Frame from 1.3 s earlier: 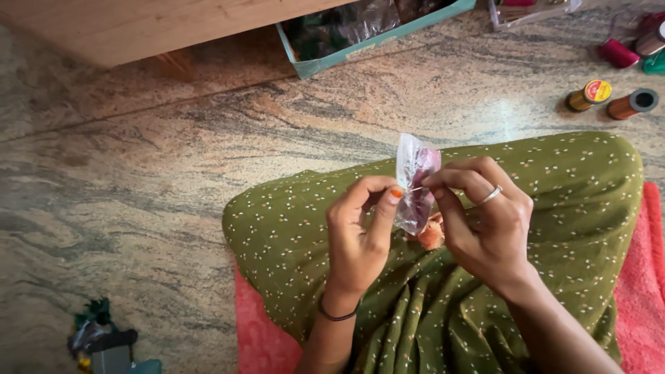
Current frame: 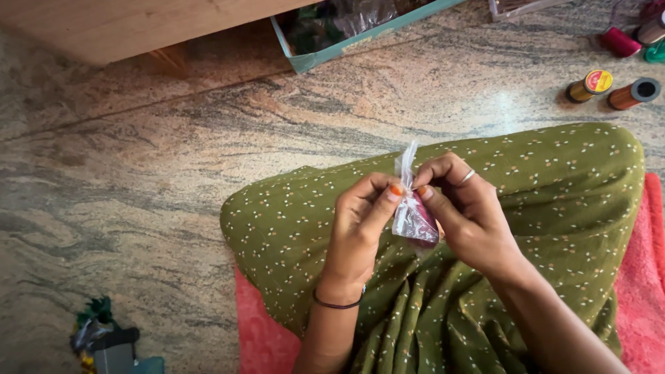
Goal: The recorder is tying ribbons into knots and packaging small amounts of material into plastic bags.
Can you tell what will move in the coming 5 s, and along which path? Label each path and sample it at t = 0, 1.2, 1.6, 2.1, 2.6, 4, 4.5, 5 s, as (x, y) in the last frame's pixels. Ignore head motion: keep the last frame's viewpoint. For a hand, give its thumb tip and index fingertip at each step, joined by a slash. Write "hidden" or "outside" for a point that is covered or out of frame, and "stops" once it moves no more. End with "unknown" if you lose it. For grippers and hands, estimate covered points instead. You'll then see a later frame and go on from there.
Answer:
clear plastic bag with maroon material: (414, 206) (381, 184) (395, 184) (408, 179) (430, 179) hidden (341, 239) (366, 225)
thin white tie strip: (409, 193) (415, 162) (417, 186) (439, 174) (457, 185) hidden hidden hidden
left hand: (395, 192)/(404, 191) (370, 198)/(373, 194) (381, 200)/(382, 194) (405, 194)/(394, 184) (400, 200)/(396, 197) unknown
right hand: (421, 192)/(420, 187) (413, 195)/(402, 180) (402, 199)/(398, 195) (424, 187)/(422, 186) (461, 179)/(456, 182) (327, 28)/(324, 0) (460, 43)/(449, 31) (544, 26)/(540, 17)

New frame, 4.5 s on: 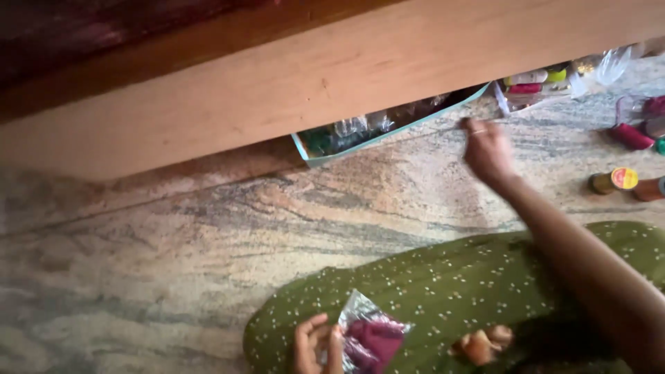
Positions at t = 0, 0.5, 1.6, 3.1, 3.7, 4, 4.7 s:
clear plastic bag with maroon material: (370, 335) (423, 344) (453, 341) (491, 310) (512, 305) (525, 318) (529, 311)
left hand: (336, 335)/(321, 322) (405, 333)/(401, 314) (436, 342)/(416, 318) (434, 321)/(414, 296) (459, 364)/(386, 293) (485, 368)/(409, 297) (460, 332)/(422, 276)
right hand: (473, 138)/(462, 128) (553, 129)/(549, 121) (478, 345)/(464, 317) (511, 307)/(514, 294) (539, 294)/(543, 282) (539, 298)/(537, 282) (564, 310)/(554, 294)

